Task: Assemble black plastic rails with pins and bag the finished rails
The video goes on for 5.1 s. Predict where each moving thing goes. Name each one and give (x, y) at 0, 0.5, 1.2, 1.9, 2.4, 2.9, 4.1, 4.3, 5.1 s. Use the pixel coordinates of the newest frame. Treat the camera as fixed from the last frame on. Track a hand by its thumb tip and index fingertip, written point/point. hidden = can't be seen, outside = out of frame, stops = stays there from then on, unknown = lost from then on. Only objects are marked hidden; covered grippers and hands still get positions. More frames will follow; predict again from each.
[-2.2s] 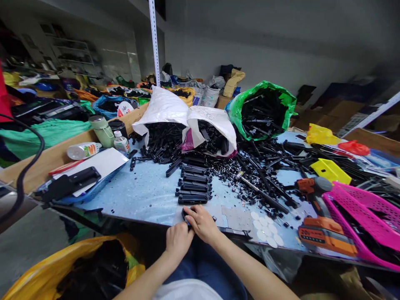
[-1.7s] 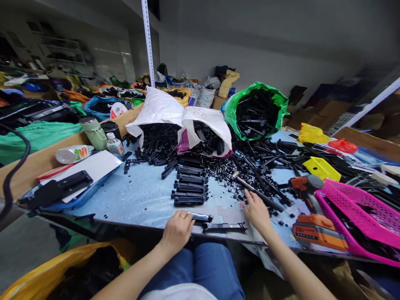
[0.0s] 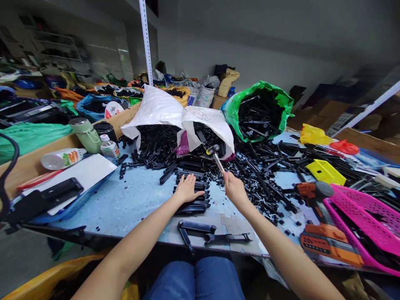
small hammer with black grip: (224, 173) (254, 220) stops
orange cordless drill: (323, 217) (323, 217) (323, 217) (323, 217) (323, 217) (323, 217) (308, 202) (306, 200) (202, 157)
black hinged plastic rail assembly: (202, 232) (209, 234) (207, 297) (200, 222) (200, 227) outside (173, 227) stops
left hand: (205, 192)/(196, 178) (206, 237)/(207, 219) (190, 294)/outside (194, 206)/(186, 213) (196, 209)/(187, 218) outside (204, 187)/(194, 177) (208, 187)/(197, 177) (213, 191)/(203, 180)
right hand: (221, 178)/(221, 185) (223, 225)/(229, 217) outside (205, 234)/(213, 218) (206, 245)/(211, 224) outside unknown

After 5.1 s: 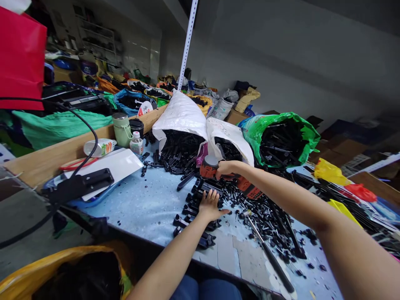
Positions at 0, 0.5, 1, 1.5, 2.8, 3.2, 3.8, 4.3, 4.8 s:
orange cordless drill: (230, 175) (225, 185) (224, 196) (223, 212) (258, 189) (260, 196) (257, 209) (260, 225) (297, 248)
left hand: (230, 209)/(219, 195) (229, 213)/(215, 198) (227, 230)/(213, 208) (226, 229)/(213, 208) (206, 248)/(207, 221) (206, 244)/(208, 221) stops
right hand: (217, 181)/(220, 180) (214, 190)/(216, 190) (212, 201)/(213, 200) (213, 218)/(209, 214) (239, 191)/(243, 190) (240, 198)/(240, 196) (242, 214)/(239, 211) (246, 229)/(241, 225) unknown

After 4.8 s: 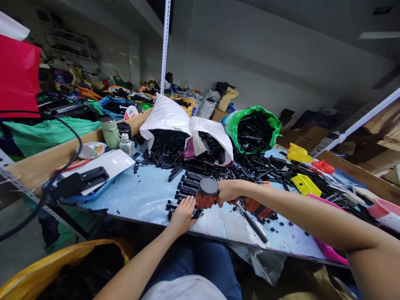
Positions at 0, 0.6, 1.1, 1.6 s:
orange cordless drill: (258, 201) (290, 216) (296, 212) (301, 209)
left hand: (196, 219)/(196, 201) (195, 216)/(195, 199) (192, 213)/(191, 201) (173, 215)/(170, 210)

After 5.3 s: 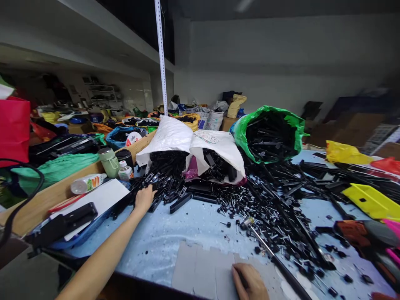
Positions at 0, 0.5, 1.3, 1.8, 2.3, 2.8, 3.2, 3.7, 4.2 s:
short black plastic arm: (151, 187) (186, 254) (190, 253) (210, 267) (209, 280) (209, 280) (209, 281) (210, 280) (210, 277)
black slotted plastic channel: hidden (223, 183) (218, 247) stops
left hand: (157, 191)/(153, 189) (181, 258)/(182, 250) (183, 262)/(192, 259) (203, 283)/(210, 273) (203, 279)/(205, 279) (200, 282)/(205, 278) (204, 281)/(205, 278) (204, 283)/(212, 277) (198, 280)/(218, 273)
right hand: (234, 269)/(232, 267) (219, 184)/(221, 184) (231, 261)/(229, 244) (220, 261)/(222, 262) (217, 276)/(218, 282) (218, 273)/(219, 281) (218, 274)/(218, 281) (217, 273)/(217, 282) (222, 277)/(219, 274)

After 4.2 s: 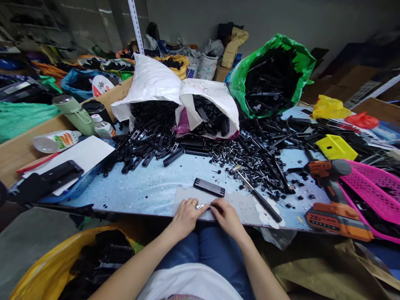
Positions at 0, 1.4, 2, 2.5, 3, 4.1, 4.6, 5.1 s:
short black plastic arm: (202, 208) (198, 193) (200, 195) (201, 196) (195, 210) stops
black slotted plastic channel: (209, 187) (207, 191) (203, 194) (206, 196) (193, 199) (191, 200) (200, 198) (200, 198)
long black plastic arm: hidden hidden hidden (270, 153) (235, 193) (224, 206) (230, 205) (230, 205)
left hand: (193, 211)/(209, 205) (197, 194)/(201, 182) (196, 194)/(200, 182) (201, 203)/(212, 196) (199, 202)/(204, 196) (211, 213)/(207, 200) (213, 169)/(216, 168) (183, 193)/(184, 190)
right hand: (212, 206)/(210, 205) (203, 196)/(200, 179) (201, 199)/(203, 179) (268, 159)/(271, 154) (233, 194)/(234, 191) (220, 210)/(224, 206) (227, 169)/(226, 169) (221, 194)/(218, 193)

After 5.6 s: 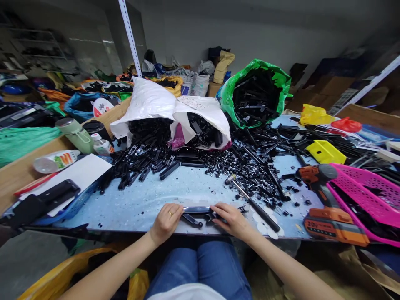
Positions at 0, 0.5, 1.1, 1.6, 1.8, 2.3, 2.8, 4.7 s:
small hammer with black grip: (252, 202) (252, 202) (245, 203) (213, 221) (208, 239) (252, 203) (252, 203) hidden
left hand: (181, 213)/(188, 209) (181, 212)/(187, 210) (216, 233)/(206, 209) (215, 237)/(206, 210) (213, 237)/(206, 211) (211, 224)/(207, 205) (211, 225)/(207, 209) (205, 209)/(207, 194)
right hand: (216, 219)/(210, 208) (216, 222)/(210, 209) (243, 201)/(244, 207) (218, 229)/(217, 235) (214, 235)/(218, 245) (231, 210)/(231, 199) (218, 223)/(212, 210) (199, 182)/(196, 178)

